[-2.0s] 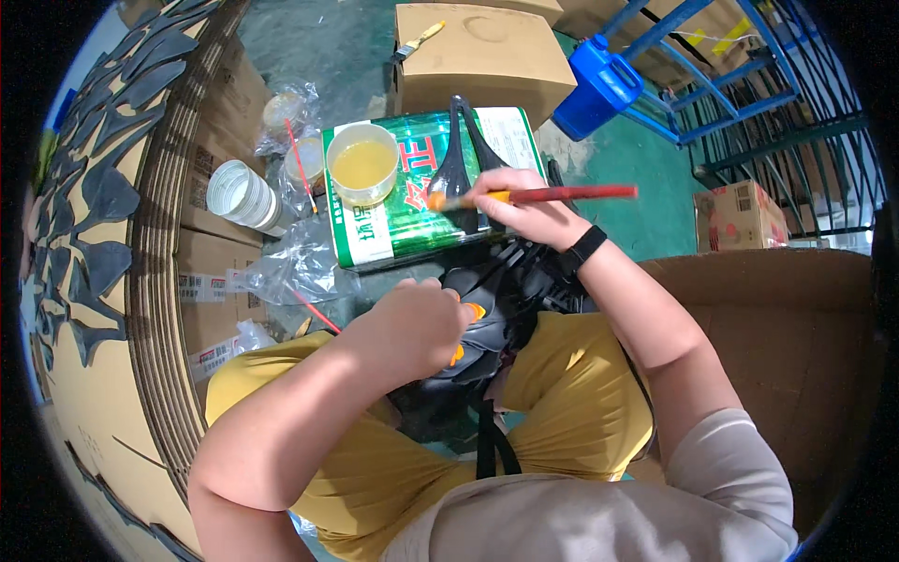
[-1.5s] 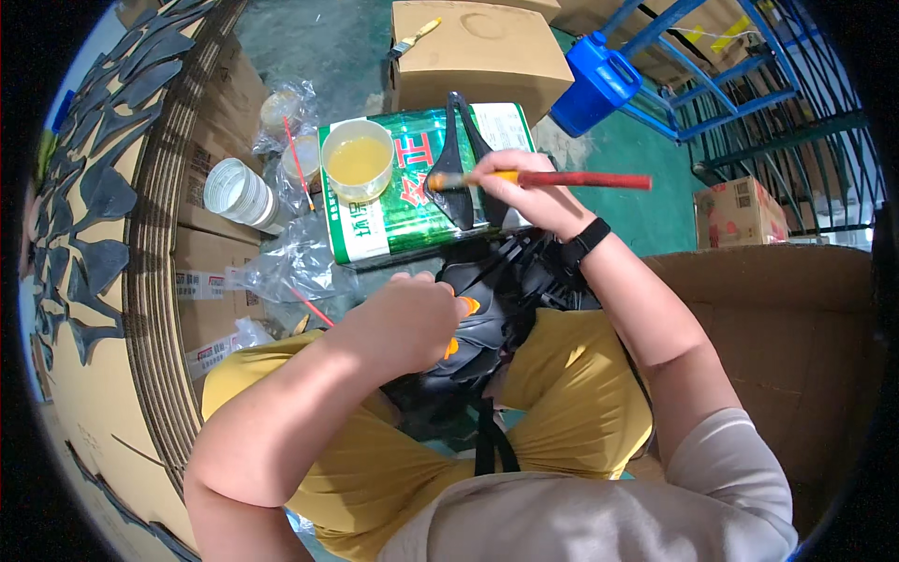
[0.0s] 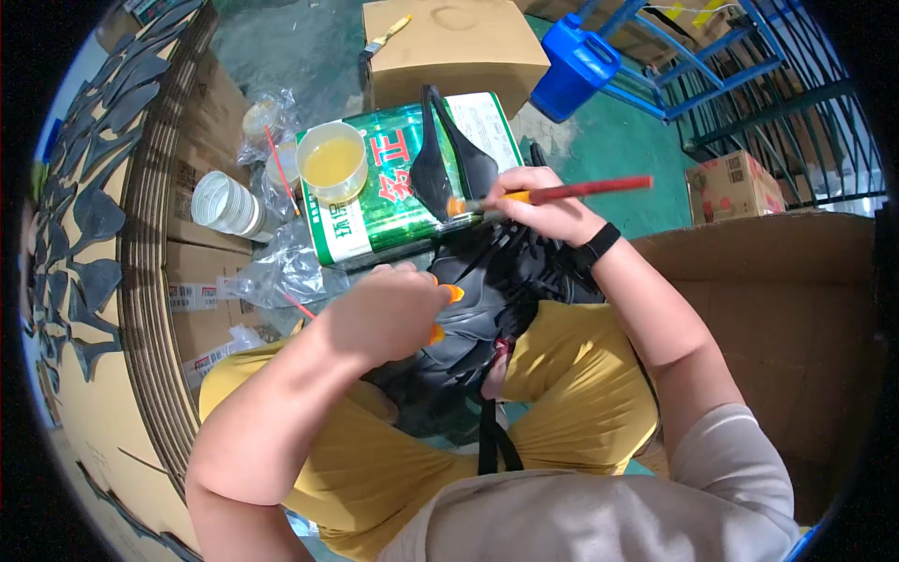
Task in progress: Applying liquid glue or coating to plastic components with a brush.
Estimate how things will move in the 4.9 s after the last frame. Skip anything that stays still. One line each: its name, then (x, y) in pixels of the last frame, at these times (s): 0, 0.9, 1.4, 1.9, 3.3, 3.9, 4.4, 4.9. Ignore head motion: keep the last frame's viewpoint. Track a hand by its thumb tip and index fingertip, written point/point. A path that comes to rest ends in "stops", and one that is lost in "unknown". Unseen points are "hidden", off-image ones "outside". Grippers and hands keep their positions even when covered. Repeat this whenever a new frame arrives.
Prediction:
red and yellow handled brush: (551, 192) (517, 150) (573, 157) (584, 187) (577, 187) (583, 171) (588, 163) (578, 158)
right hand: (500, 204)/(496, 204) (466, 157)/(466, 156) (524, 152)/(520, 157) (533, 189)/(533, 197) (540, 194)/(529, 182) (544, 182)/(534, 170) (544, 181)/(536, 174) (530, 167)/(524, 161)

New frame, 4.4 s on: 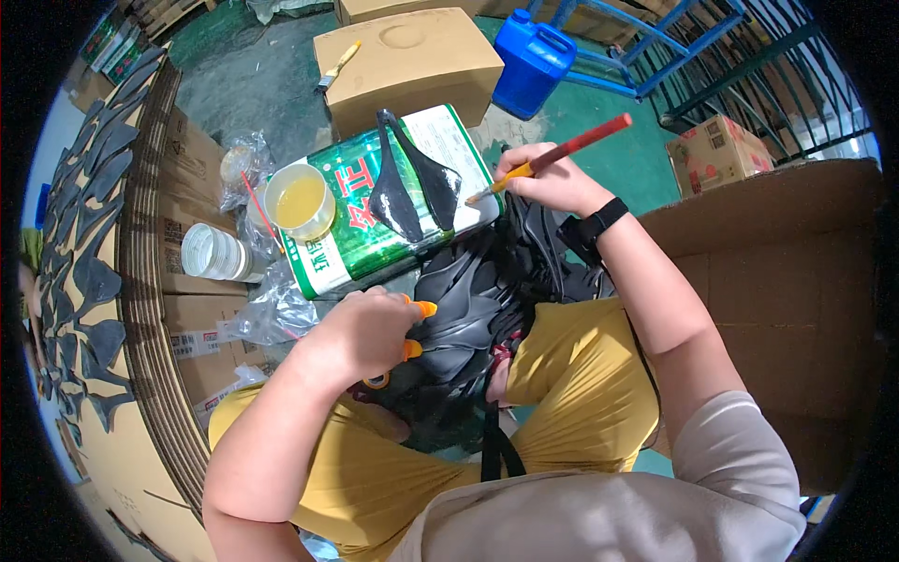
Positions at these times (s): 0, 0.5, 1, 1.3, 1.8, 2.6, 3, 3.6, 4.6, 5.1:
red and yellow handled brush: (548, 157) (536, 154) (531, 170) (600, 115) (633, 72) (656, 32) (616, 24) (586, 10) (521, 16) (521, 22)
black V-shaped plastic piece: (412, 180) (412, 180) (412, 180) (412, 180) (397, 200) (410, 142) hidden (100, 477) (102, 441) (103, 434)
left hand: (408, 347)/(414, 318) (402, 344)/(414, 317) (377, 303)/(382, 269) (338, 141)/(336, 124) (387, 123)/(369, 116) (331, 27)/(318, 21) unknown
right hand: (506, 184)/(498, 179) (489, 173)/(483, 168) (492, 192)/(486, 188) (539, 121)/(529, 119) (613, 50)/(597, 41) (668, 34)/(657, 18) (623, 6)/outside outside (513, 8)/(498, 1) (515, 15)/(500, 6)

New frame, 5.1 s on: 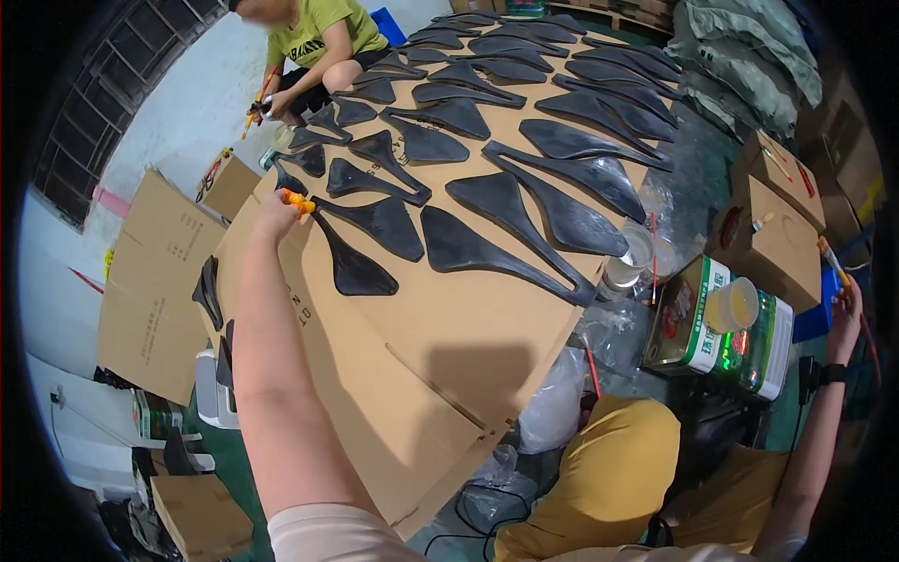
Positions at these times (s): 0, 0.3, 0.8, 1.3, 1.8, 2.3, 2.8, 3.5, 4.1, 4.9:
red and yellow handled brush: (851, 298) (850, 300) (847, 298) (848, 299) (865, 326) hidden (870, 357) (867, 370) hidden hidden
black V-shaped plastic piece: hidden hidden hidden hidden hidden hidden hidden (691, 463) (844, 378) (854, 352)
left hand: (297, 210)/(297, 201) (293, 214)/(290, 205) (288, 214)/(289, 205) (277, 196)/(276, 183) (235, 75)/(257, 45) (788, 370)/(781, 378) (661, 448)/(657, 423) (695, 455)/(692, 443) (778, 430)/(784, 415) (795, 406)/(806, 399)
right hand: (853, 292)/(850, 278) (853, 293)/(849, 279) (850, 290)/(845, 276) (850, 290)/(845, 277) (866, 316)/(864, 297) unknown

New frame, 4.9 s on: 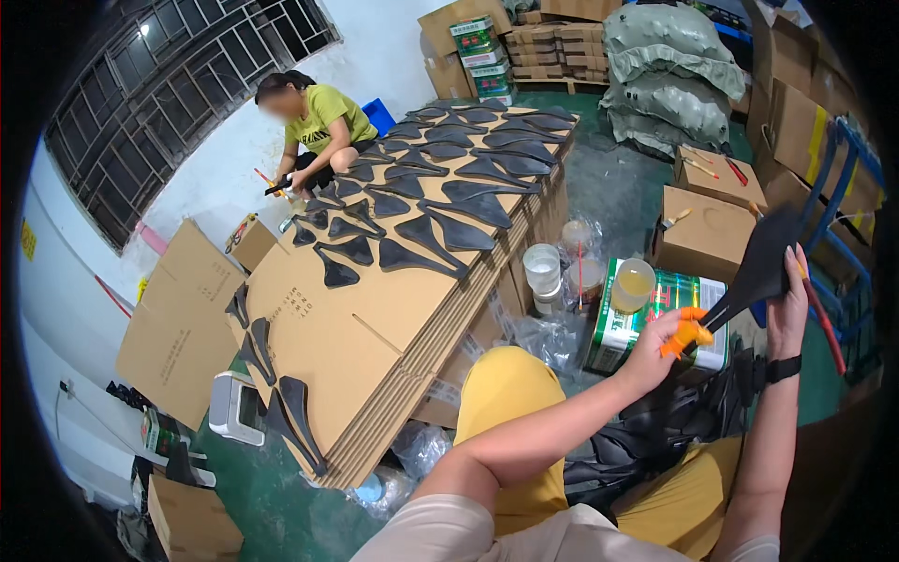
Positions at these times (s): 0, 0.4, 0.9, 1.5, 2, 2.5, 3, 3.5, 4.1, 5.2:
red and yellow handled brush: (806, 281) (762, 293) (722, 311) (721, 310) (721, 305) (701, 312) (705, 325) (704, 326) (701, 323) (719, 253)
black V-shaped plastic piece: (759, 270) (699, 278) (655, 294) (668, 319) (681, 319) (663, 297) (669, 304) (668, 303) (662, 299) (616, 251)
left hand: (688, 335)/(703, 327) (671, 311)/(656, 263) (625, 280)/(641, 269) (640, 296)/(666, 293) (664, 316)/(673, 290) (663, 320)/(668, 289) (670, 326)/(667, 297) (670, 324)/(667, 299) (663, 324)/(663, 297) (614, 250)/(609, 225)
right hand: (793, 254)/(788, 239) (740, 257)/(737, 254) (690, 269)/(690, 266) (691, 271)/(690, 269) (696, 273)/(691, 275) (681, 275)/(684, 273) (687, 288)/(687, 289) (684, 289)/(685, 288) (680, 283)/(682, 285) (696, 219)/(685, 228)

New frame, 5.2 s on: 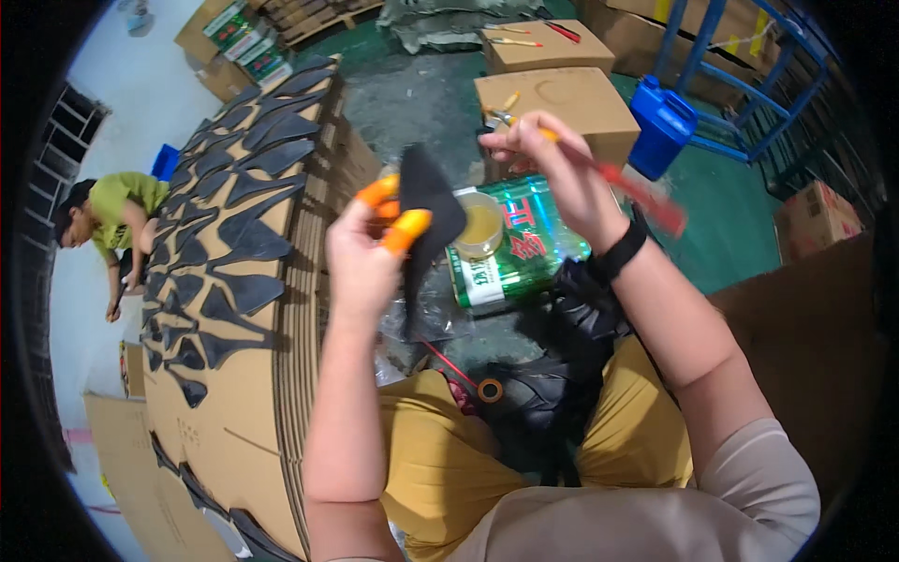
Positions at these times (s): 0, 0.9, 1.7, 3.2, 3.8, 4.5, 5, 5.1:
red and yellow handled brush: (583, 159) (493, 156) (559, 111) (566, 105) (555, 114) (557, 113) (573, 105) (566, 111)
black V-shaped plastic piece: (426, 218) (409, 226) (425, 217) (429, 219) (414, 217) (409, 218) stops
left hand: (421, 219)/(401, 188) (399, 236)/(393, 208) (416, 232)/(410, 201) (414, 220)/(411, 185) (399, 226)/(388, 187) (367, 211)/(378, 181) (363, 204)/(370, 172) (360, 201)/(373, 177)
right hand: (528, 124)/(516, 141) (470, 193)/(487, 193) (519, 114)/(514, 130) (521, 101)/(507, 122) (518, 112)/(507, 131) (517, 109)/(505, 128) (530, 90)/(509, 118) (515, 101)/(500, 128)

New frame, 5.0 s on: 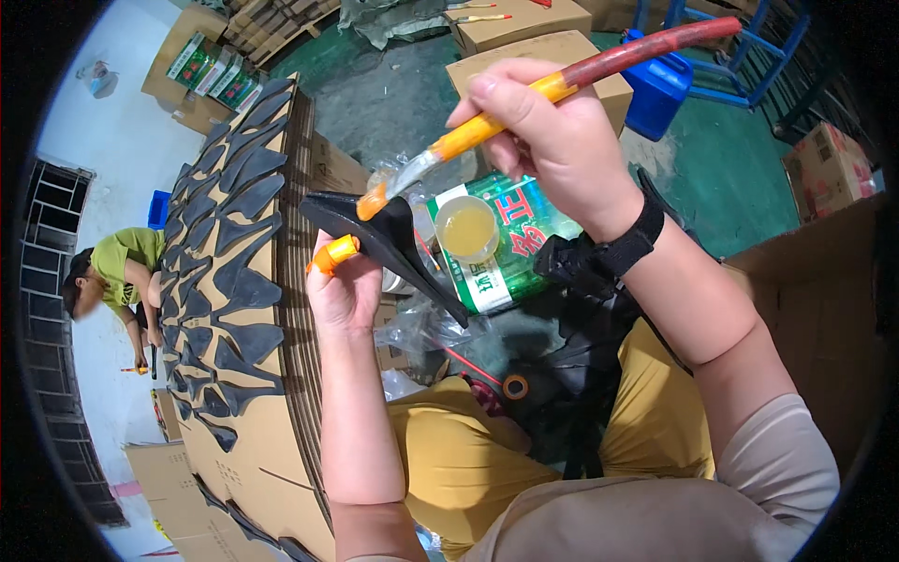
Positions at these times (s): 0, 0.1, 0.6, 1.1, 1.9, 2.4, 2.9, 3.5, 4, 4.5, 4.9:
red and yellow handled brush: (541, 93) (533, 104) (534, 137) (529, 137) (521, 162) (517, 202) (516, 231) (535, 194) (548, 195) (545, 136) (499, 156)
black V-shaped plastic piece: (382, 242) (383, 245) (378, 248) (366, 254) (362, 258) (328, 274) (331, 275) (312, 258) (315, 241) (303, 214) (305, 209)
left hand: (337, 241)/(339, 204) (333, 240)/(341, 209) (311, 237)/(333, 212) (301, 239)/(317, 210) (293, 237)/(305, 207) (259, 242)/(265, 218) (255, 236)/(261, 211) (246, 259)/(248, 237) (262, 258)/(269, 233) (243, 266)/(245, 242) (298, 262)/(266, 240)
right hand: (481, 86)/(463, 125) (463, 105)/(454, 141) (457, 144)/(449, 175) (468, 132)/(448, 163) (461, 160)/(444, 185) (495, 182)/(490, 215) (510, 206)/(500, 234) (534, 172)/(517, 196) (536, 189)/(513, 205) (497, 162)/(497, 171) (473, 192)/(481, 191)

